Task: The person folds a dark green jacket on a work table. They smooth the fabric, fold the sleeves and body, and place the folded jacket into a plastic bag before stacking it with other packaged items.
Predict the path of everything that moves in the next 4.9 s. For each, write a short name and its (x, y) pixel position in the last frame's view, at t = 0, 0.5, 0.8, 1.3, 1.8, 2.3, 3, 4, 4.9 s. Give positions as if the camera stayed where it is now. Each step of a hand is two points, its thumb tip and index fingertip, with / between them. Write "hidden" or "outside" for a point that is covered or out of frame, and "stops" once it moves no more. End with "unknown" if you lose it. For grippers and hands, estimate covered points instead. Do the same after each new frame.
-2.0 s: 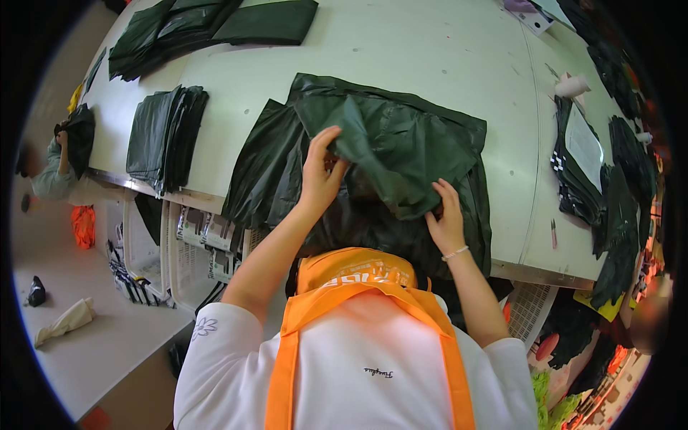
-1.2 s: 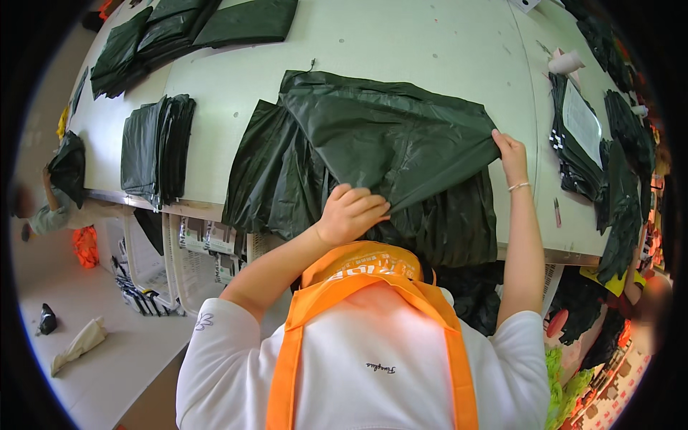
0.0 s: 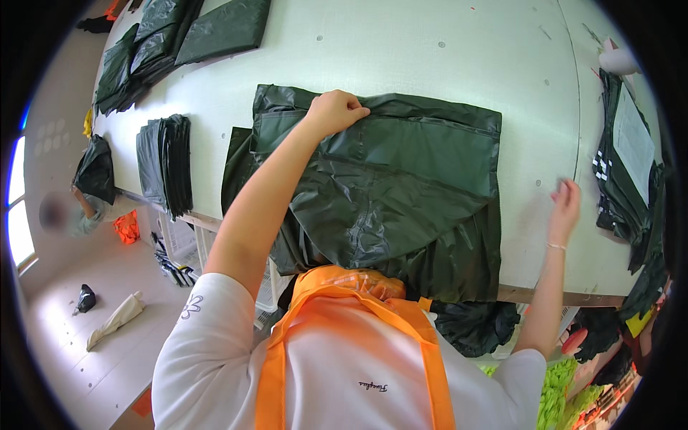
dark green rain jacket: (371, 193) (351, 182) (347, 178) (345, 179) (343, 178) (336, 175) (338, 175) (295, 177) (296, 179)
pink thread snips: (560, 192) (382, 120) (372, 116) (362, 113) (363, 111) (377, 108) (429, 51) (259, 102) (259, 100)
left hand: (365, 112)/(355, 113) (371, 107)/(368, 115) (369, 108)/(370, 115) (369, 109)/(370, 116) (352, 90)/(349, 95) (269, 114)/(258, 119) (266, 117)/(256, 116) (281, 124)/(279, 120) (285, 120)/(277, 106)
right hand: (563, 185)/(562, 180) (380, 128)/(381, 112) (373, 126)/(373, 110) (372, 123)/(369, 111) (376, 120)/(375, 105) (380, 118)/(385, 101) (438, 53)/(438, 64) (279, 102)/(284, 107) (281, 103)/(286, 105)

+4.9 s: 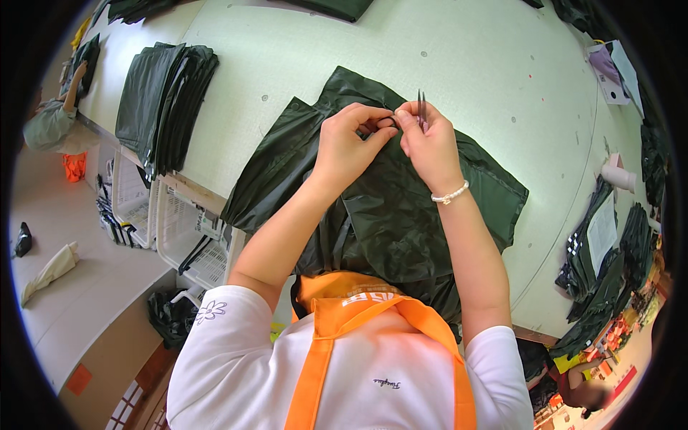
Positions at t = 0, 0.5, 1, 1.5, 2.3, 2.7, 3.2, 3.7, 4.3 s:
dark green rain jacket: (382, 196) (382, 197) (383, 199) (383, 200) (393, 212) (397, 217) (387, 208) stops
pink thread snips: (423, 114) (432, 154) hidden hidden (520, 277) stops
left hand: (390, 129)/(388, 111) (380, 127)/(378, 125) (385, 135)/(386, 131) (387, 148)/(395, 145) (340, 149)/(318, 135) (406, 183)/(416, 168) (413, 190)/(405, 187) (389, 234)/(406, 215) (396, 212)/(402, 202)
right hand: (399, 112)/(398, 115) (428, 122)/(424, 130) (413, 132)/(412, 140) (412, 145)/(413, 149) (481, 243)/(476, 242) (417, 223)/(419, 201) (407, 218)/(415, 220) (460, 171)/(470, 168) (415, 218)/(426, 207)

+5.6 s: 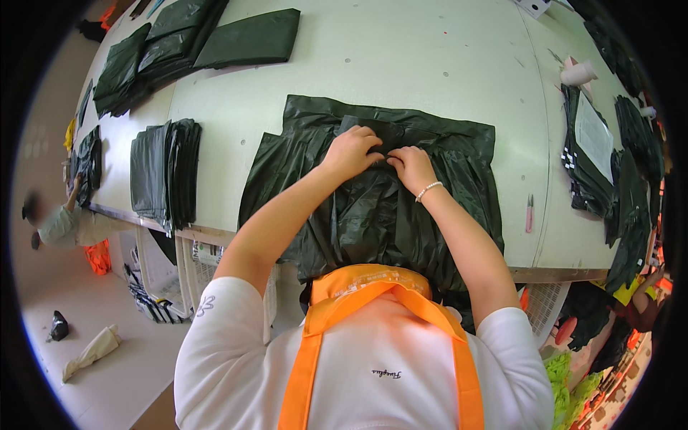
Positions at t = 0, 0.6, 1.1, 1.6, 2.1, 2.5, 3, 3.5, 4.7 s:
dark green rain jacket: (373, 193) (374, 196) (375, 193) (378, 194) (375, 189) (384, 191) (385, 190) (388, 188) (393, 196)
left hand: (376, 161)/(377, 149) (374, 156)/(378, 143) (354, 119)/(353, 109) (345, 107)/(353, 99) (403, 147)/(398, 119) (429, 143)/(433, 127) (434, 126)/(427, 124) (433, 114)/(425, 114) (292, 128)/(270, 125)
right hand: (388, 162)/(390, 158) (386, 145)/(387, 143) (390, 145)/(386, 129) (390, 126)/(393, 119) (406, 114)/(407, 110) (444, 135)/(445, 125) (445, 130)/(447, 127) (455, 124)/(457, 122) (507, 162)/(518, 157)

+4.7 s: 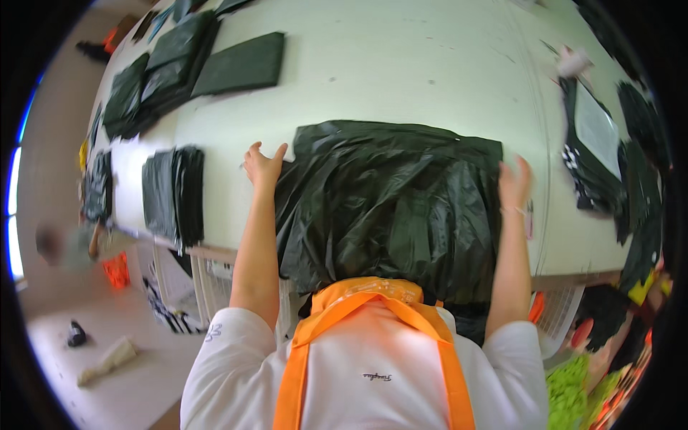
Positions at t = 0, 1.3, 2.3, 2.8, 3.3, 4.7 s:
dark green rain jacket: (389, 210) (334, 237) (343, 231) (347, 234) (342, 236) (353, 223)
pink thread snips: (530, 219) (274, 180) (286, 175) (279, 150) (270, 150) (312, 104)
left hand: (288, 149)/(267, 146) (291, 179)/(292, 167) (298, 162)/(305, 154) (303, 161)/(305, 152) (299, 152)/(301, 144) (312, 155)/(310, 149)
right hand: (505, 169)/(517, 163) (299, 171)/(300, 158) (305, 168)/(315, 169) (303, 144)/(311, 149) (303, 130)/(305, 137) (329, 101)/(337, 98)

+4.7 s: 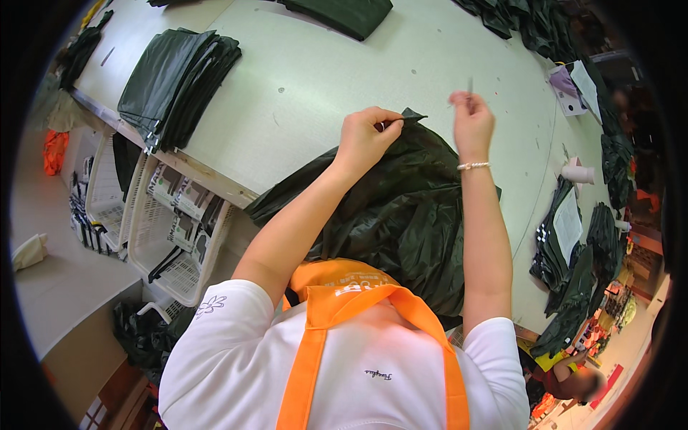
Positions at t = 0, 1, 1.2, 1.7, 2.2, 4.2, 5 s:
dark green rain jacket: (382, 204) (399, 202) (416, 212) (428, 214) (407, 213) (456, 167) (426, 153)
pink thread snips: (470, 99) (499, 151) (516, 226) (509, 243) (516, 276) stops
left hand: (399, 126)/(398, 119) (361, 95)/(352, 80) (357, 101)/(350, 82) (450, 215)/(453, 204) (450, 215)/(443, 209) (417, 41)/outside (375, 150)/(377, 136)
right hand: (442, 95)/(444, 97) (492, 146)/(492, 157) (506, 214)/(503, 216) (502, 240)/(509, 239) (442, 249)/(449, 237) (540, 132)/(556, 120) (419, 222)/(435, 209)

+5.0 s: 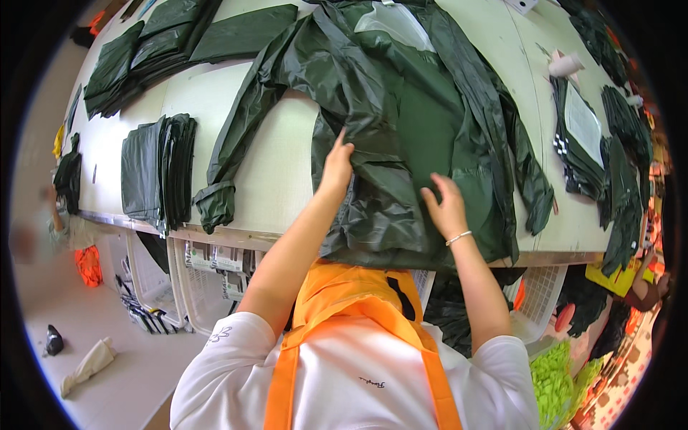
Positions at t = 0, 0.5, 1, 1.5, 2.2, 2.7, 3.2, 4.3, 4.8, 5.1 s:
dark green rain jacket: (398, 124) (378, 152) (404, 164) (422, 179) (399, 159) (405, 158) (405, 157) (404, 170) (414, 166) (405, 166)
left hand: (348, 145)/(346, 131) (242, 161)/(235, 153) (358, 251)/(365, 247) (277, 224)/(281, 244) (419, 224)/(418, 229) (422, 224)/(418, 235) (415, 218)/(412, 222) (390, 252)/(386, 246) (392, 270)/(384, 254) (371, 284)/(358, 269)
right hand: (424, 193)/(436, 173) (344, 215)/(357, 229) (393, 205)/(390, 209) (539, 224)/(538, 222) (445, 241)/(451, 241) (426, 238)/(426, 242) (414, 262)/(412, 268) (405, 252)/(407, 260) (392, 267)/(396, 263) (420, 190)/(420, 189)

